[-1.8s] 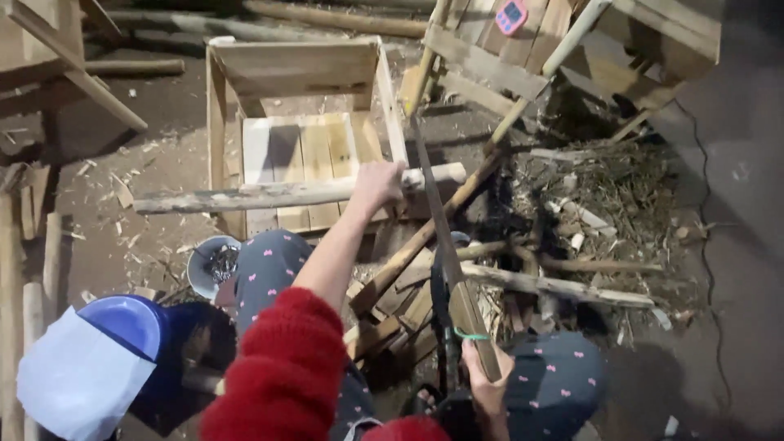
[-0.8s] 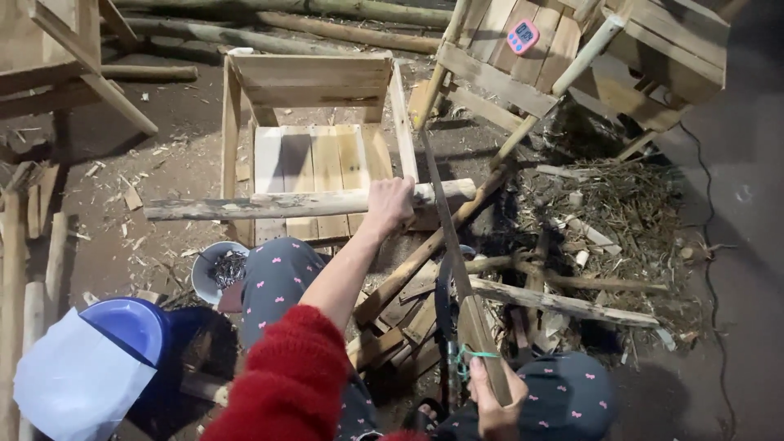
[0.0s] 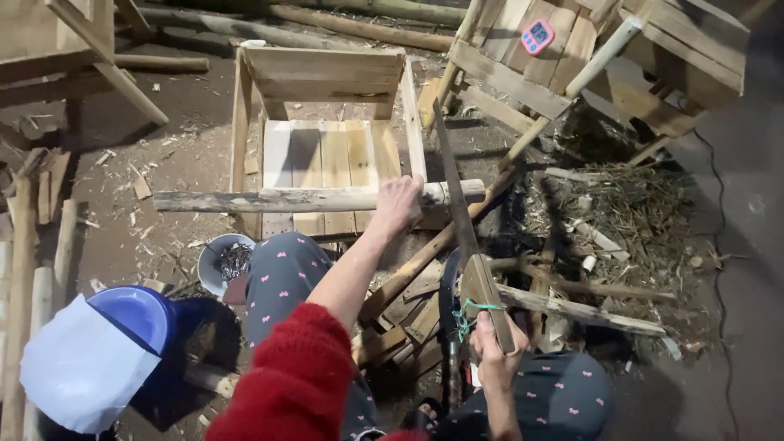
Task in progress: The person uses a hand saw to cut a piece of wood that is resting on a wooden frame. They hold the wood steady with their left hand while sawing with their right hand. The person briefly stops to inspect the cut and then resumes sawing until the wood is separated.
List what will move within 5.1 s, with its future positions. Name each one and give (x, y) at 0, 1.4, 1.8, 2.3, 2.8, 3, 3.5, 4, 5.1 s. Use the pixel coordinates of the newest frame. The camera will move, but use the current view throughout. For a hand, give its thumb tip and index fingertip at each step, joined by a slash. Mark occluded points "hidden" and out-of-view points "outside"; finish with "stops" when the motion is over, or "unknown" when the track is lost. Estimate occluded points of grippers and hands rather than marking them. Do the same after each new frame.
hand saw with wooden handle: (467, 235) (462, 258) (463, 242) (454, 205) (451, 202) (458, 257) stops
left hand: (408, 189)/(408, 190) (403, 191)/(406, 190) (407, 196)/(411, 188) (410, 189)/(414, 185) (407, 188)/(414, 174) (406, 184)/(410, 177) (402, 190)/(408, 191) (408, 189)/(408, 190) (409, 201)/(410, 185)
right hand: (484, 317)/(478, 317) (476, 349)/(476, 370) (484, 326)/(480, 335) (466, 264)/(462, 286) (462, 273)/(457, 286) (469, 346)/(466, 354) (477, 349)/(469, 351) (467, 340)/(465, 340) (478, 337)/(473, 342)

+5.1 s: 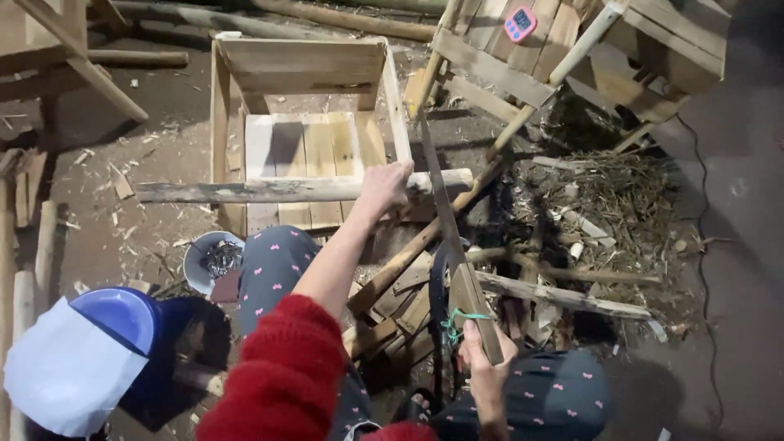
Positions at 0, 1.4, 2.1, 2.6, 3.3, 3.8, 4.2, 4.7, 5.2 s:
hand saw with wooden handle: (452, 245) (446, 244) (444, 208) (445, 205) (450, 243) (447, 226) (467, 253) (492, 226) (453, 214)
left hand: (399, 193)/(400, 177) (394, 178)/(397, 178) (390, 179)/(394, 180) (398, 185)/(402, 180) (400, 189)/(400, 185) (402, 180)/(400, 179) (404, 186)/(401, 182) (397, 175)/(403, 168) (395, 174)/(399, 177)
right hand: (469, 326)/(464, 332) (457, 332)/(456, 340) (461, 279)/(456, 282) (461, 275)/(457, 299) (463, 330)/(458, 345) (460, 311)/(457, 329) (496, 336)/(490, 340) (513, 336)/(507, 341) (476, 295)/(471, 299)

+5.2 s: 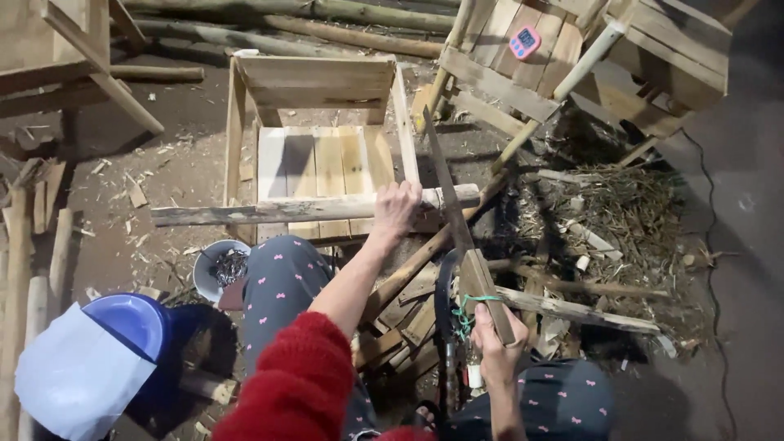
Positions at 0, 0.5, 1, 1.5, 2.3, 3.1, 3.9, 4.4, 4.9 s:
hand saw with wooden handle: (459, 230) (461, 236) (464, 260) (461, 258) (457, 254) (465, 241) (444, 204) (466, 254) (460, 260)
right hand: (481, 310)/(476, 314) (481, 315)/(476, 313) (486, 344)/(480, 341) (474, 344)/(469, 350) (466, 335)/(463, 333) (480, 327)/(475, 329) (454, 266)/(454, 288) (498, 341)/(495, 354) (477, 345)/(476, 356)

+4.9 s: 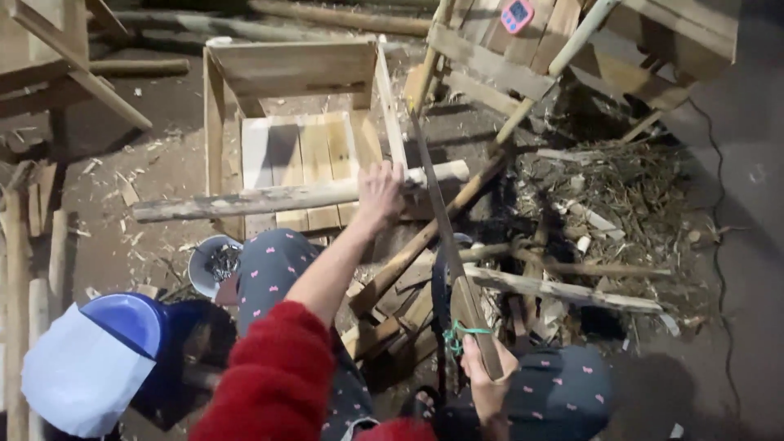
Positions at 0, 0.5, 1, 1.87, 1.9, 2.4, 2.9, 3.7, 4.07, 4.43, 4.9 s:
hand saw with wooden handle: (451, 255) (447, 254) (453, 268) (443, 262) (447, 270) (437, 244) (438, 248) (439, 237) (439, 228) (435, 217) (435, 202)
left hand: (388, 187)/(392, 172) (395, 184)/(396, 187) (393, 192)/(395, 185) (397, 189)/(396, 188) (397, 190)/(397, 189) (388, 183)/(390, 182) (395, 188)/(393, 188) (392, 196)/(393, 190) (391, 181)/(394, 186) (389, 183)/(393, 181) (392, 187)/(394, 188)
right hand: (469, 342)/(468, 352) (457, 344)/(456, 333) (474, 366)/(469, 366) (458, 350)/(456, 351) (460, 365)/(459, 368) (452, 332)/(450, 346) (445, 331)/(446, 328) (446, 324)/(443, 326) (454, 307)/(449, 312) (447, 309)/(445, 318) (441, 275)/(438, 287)

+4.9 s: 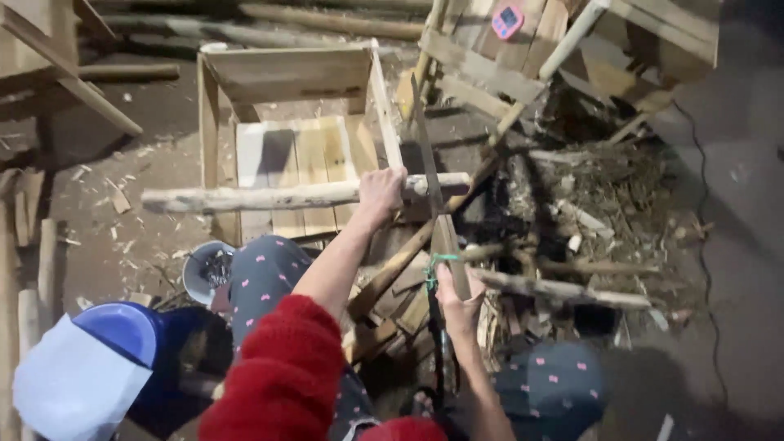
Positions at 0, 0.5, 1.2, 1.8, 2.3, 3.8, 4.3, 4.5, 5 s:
hand saw with wooden handle: (436, 200) (463, 239) (465, 257) (461, 247) (447, 213) (455, 250) stops
left hand: (392, 186)/(393, 187) (397, 178)/(396, 177) (388, 183)/(392, 185) (386, 187)/(392, 185) (392, 193)/(397, 184) (417, 205)/(432, 172) (419, 209)/(432, 167) (397, 199)/(408, 172) (397, 195)/(403, 184)
right hand: (444, 271)/(441, 283) (492, 320)/(486, 323) (495, 347)/(491, 350) (492, 336)/(486, 327) (466, 283)/(465, 312) (468, 338)/(464, 340) stops

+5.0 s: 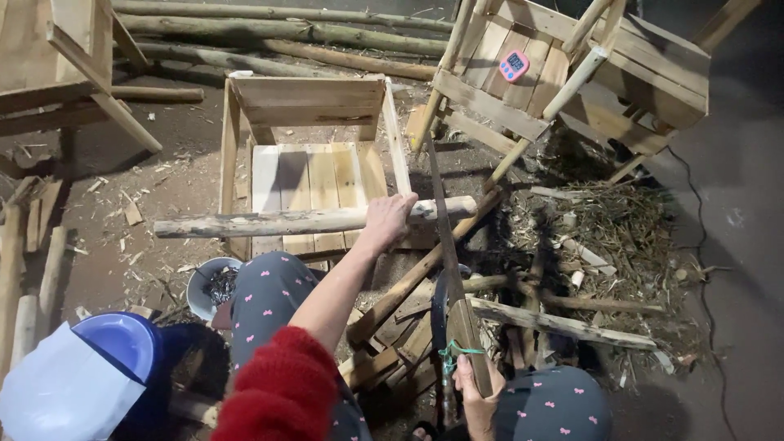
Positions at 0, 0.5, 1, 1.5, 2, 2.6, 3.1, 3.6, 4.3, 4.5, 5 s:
hand saw with wooden handle: (452, 272) (450, 272) (447, 265) (451, 258) (448, 245) (447, 242) (453, 258) (459, 283) (464, 284) (464, 292) (467, 254)
left hand: (400, 216)/(406, 206) (405, 224)/(400, 198) (395, 210)/(390, 210) (397, 213)/(398, 206) (393, 213)/(394, 210) (395, 210)/(393, 207) (405, 217)/(404, 211) (399, 208)/(398, 207) (399, 204)/(394, 203) (392, 201)/(395, 193) (406, 218)/(392, 208)
right hand: (462, 360)/(459, 363) (462, 361)/(458, 364) (460, 352)/(456, 356) (464, 344)/(458, 342) (467, 324)/(464, 335) (458, 322)/(457, 334) (461, 332)/(453, 333) (482, 368)/(475, 372) (495, 375)/(488, 382) (489, 387)/(482, 393) (477, 356)/(479, 343)

